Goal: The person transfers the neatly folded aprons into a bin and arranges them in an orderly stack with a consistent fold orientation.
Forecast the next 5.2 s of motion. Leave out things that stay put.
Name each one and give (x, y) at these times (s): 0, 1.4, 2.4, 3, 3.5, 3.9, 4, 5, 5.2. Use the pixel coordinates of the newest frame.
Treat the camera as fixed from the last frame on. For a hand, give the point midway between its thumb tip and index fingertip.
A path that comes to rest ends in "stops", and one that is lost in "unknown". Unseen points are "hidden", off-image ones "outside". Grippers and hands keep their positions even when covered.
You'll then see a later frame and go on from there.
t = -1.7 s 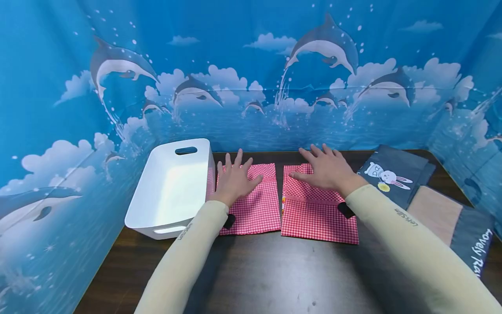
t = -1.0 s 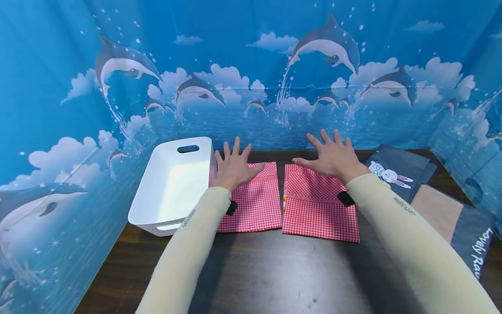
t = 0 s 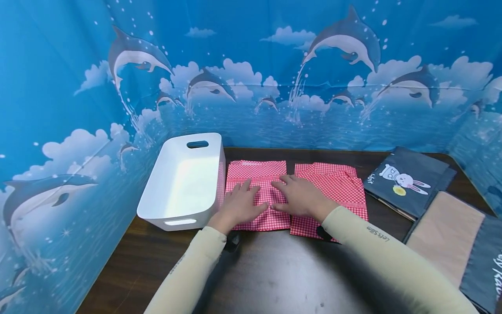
left hand: (257, 196) (244, 206) (247, 208) (247, 202) (248, 202) (243, 196) (240, 192) (238, 187) (235, 186)
right hand: (266, 194) (267, 204) (270, 201) (269, 196) (270, 187) (273, 187) (274, 188) (278, 191) (278, 191)

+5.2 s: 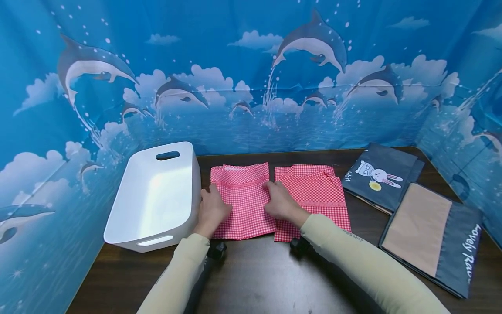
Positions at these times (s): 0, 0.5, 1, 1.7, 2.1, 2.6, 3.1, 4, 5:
folded red gingham apron: (242, 200) (242, 198) (245, 193) (251, 183) (248, 178) (247, 172) (247, 171) (220, 170) (181, 174)
left hand: (214, 196) (214, 194) (217, 187) (223, 174) (219, 168) (215, 166) (214, 166) (187, 164) (147, 164)
right hand: (259, 197) (259, 197) (263, 192) (269, 182) (268, 176) (268, 170) (268, 169) (240, 166) (202, 170)

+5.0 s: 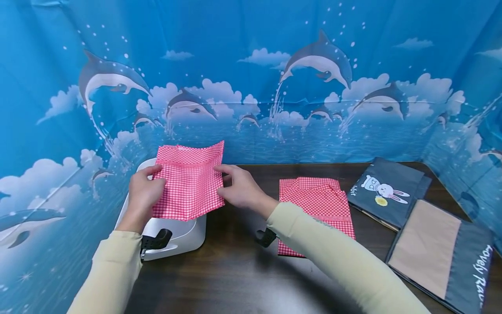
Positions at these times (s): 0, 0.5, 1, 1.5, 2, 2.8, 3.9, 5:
folded red gingham apron: (188, 181) (176, 183) (169, 184) (164, 185) (157, 186) (154, 189) stops
left hand: (156, 171) (140, 174) (131, 177) (124, 179) (117, 181) stops
right hand: (210, 179) (199, 182) (194, 184) (187, 190) (181, 191) stops

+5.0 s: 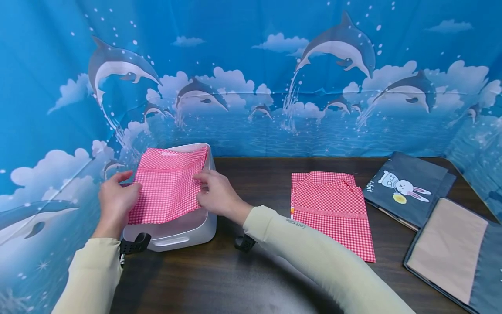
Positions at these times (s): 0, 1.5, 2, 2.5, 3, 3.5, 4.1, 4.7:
folded red gingham apron: (167, 185) (182, 203) stops
folded red gingham apron: (329, 212) (329, 212) (329, 212) (329, 212) (329, 212) (331, 213) (324, 212) (300, 212)
left hand: (128, 178) (211, 166) (262, 160) (281, 159) (287, 173) (299, 198) (296, 203) (273, 205)
right hand: (189, 185) (265, 168) (304, 164) (334, 162) (332, 174) (329, 194) (322, 194) (299, 192)

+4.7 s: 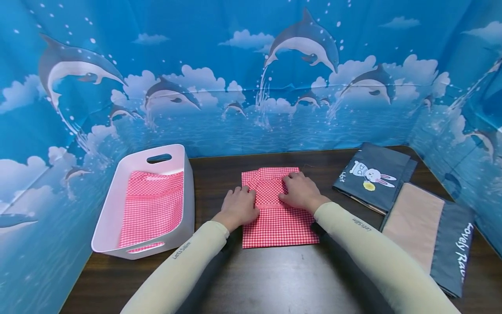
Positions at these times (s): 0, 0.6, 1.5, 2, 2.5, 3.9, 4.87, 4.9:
left hand: (250, 202) (244, 202) (245, 201) (241, 199) (234, 202) (234, 205) (238, 207) (238, 207)
right hand: (276, 187) (269, 188) (283, 196) (283, 197) (290, 192) (294, 202) (287, 207) (287, 207)

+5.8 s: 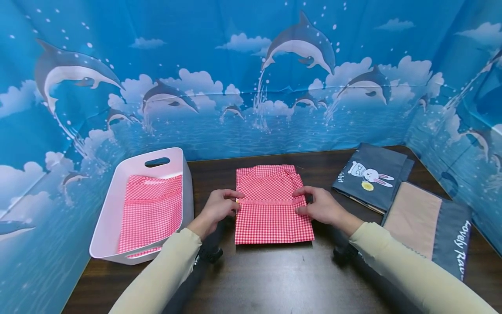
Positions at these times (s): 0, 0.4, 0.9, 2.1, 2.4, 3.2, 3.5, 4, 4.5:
folded red gingham apron: (271, 203) (268, 183) (263, 159) (232, 166) (211, 170) (153, 191) (143, 195) (142, 196) (138, 199)
left hand: (236, 200) (231, 180) (223, 156) (193, 162) (172, 166) (110, 187) (97, 193) (97, 194) (93, 197)
right hand: (288, 201) (287, 183) (284, 160) (253, 162) (232, 166) (178, 188) (168, 194) (169, 195) (164, 197)

